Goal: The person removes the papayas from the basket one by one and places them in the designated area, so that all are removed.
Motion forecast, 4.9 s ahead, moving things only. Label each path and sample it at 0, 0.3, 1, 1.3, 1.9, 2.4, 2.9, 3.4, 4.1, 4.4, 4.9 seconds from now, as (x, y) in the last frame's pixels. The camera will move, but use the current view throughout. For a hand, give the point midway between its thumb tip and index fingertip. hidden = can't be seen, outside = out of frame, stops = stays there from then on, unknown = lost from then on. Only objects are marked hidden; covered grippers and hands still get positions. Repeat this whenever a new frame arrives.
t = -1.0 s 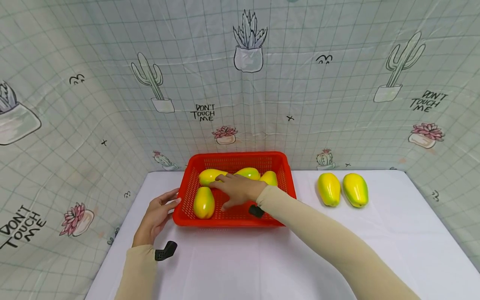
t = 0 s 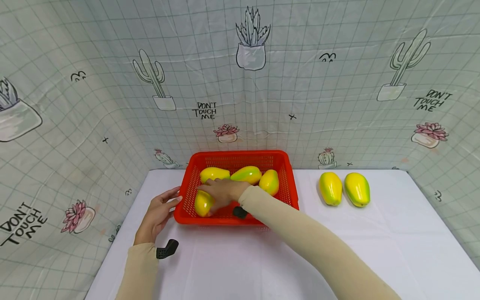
yellow-green papaya: (204, 203) (204, 202) (210, 202) (215, 202) (225, 203) (228, 205) (233, 206) (246, 196) (275, 186) (286, 183) (309, 183)
right hand: (205, 200) (204, 201) (209, 208) (215, 207) (226, 204) (230, 205) (234, 206) (246, 197) (274, 187) (284, 185) (306, 186)

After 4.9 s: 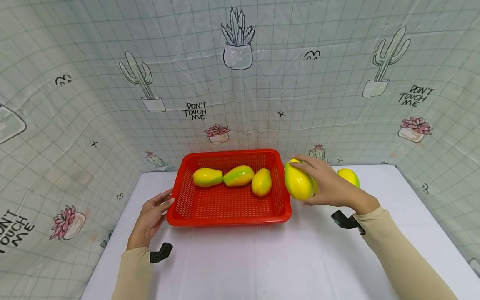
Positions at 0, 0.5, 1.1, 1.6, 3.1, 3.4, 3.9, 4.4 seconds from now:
yellow-green papaya: (299, 180) (324, 184) (350, 190) (367, 188) (376, 189) (374, 189) (370, 187) (369, 186)
right hand: (296, 183) (319, 187) (346, 193) (363, 190) (371, 189) stops

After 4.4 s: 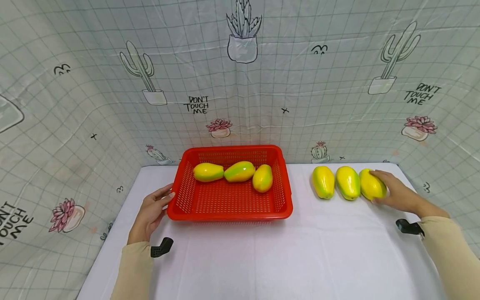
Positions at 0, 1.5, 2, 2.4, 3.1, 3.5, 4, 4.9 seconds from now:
right hand: (369, 185) (359, 171) (341, 171) (316, 175) (286, 175) (272, 171) (263, 170) (257, 173)

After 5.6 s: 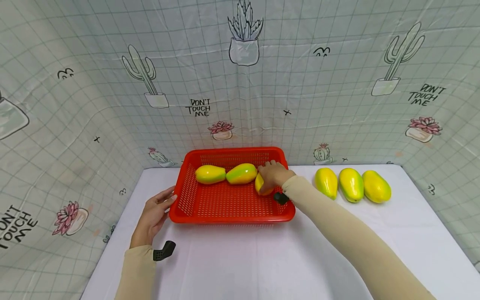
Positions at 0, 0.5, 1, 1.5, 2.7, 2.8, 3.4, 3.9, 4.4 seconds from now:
yellow-green papaya: (263, 182) (262, 183) (270, 174) (296, 170) (347, 201) (348, 204) (346, 217) stops
right hand: (261, 179) (260, 181) (268, 172) (293, 169) (340, 203) (340, 205) (339, 218) stops

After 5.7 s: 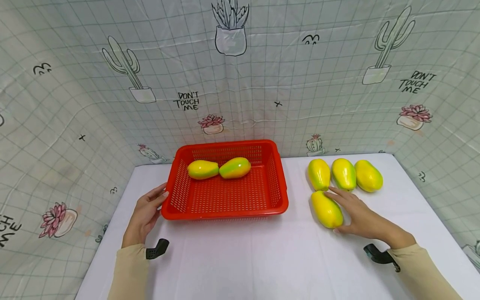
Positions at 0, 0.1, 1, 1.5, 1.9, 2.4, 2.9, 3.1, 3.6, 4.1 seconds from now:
right hand: (329, 211) (329, 211) (322, 199) (299, 184) (276, 180) (258, 175) (246, 172) (245, 170) (242, 168) (238, 169)

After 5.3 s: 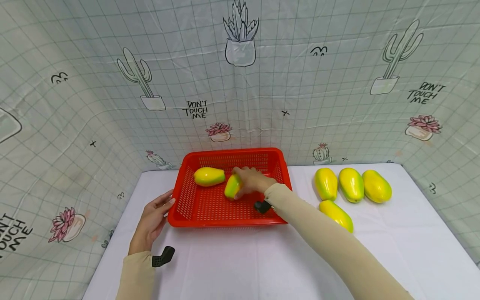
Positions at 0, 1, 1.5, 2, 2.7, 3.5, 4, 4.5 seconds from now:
yellow-green papaya: (234, 186) (241, 192) (248, 189) (249, 189) (258, 184) (284, 181) (308, 182) (331, 187)
right hand: (235, 184) (237, 194) (245, 188) (248, 190) (256, 186) (282, 184) (306, 184) (326, 190)

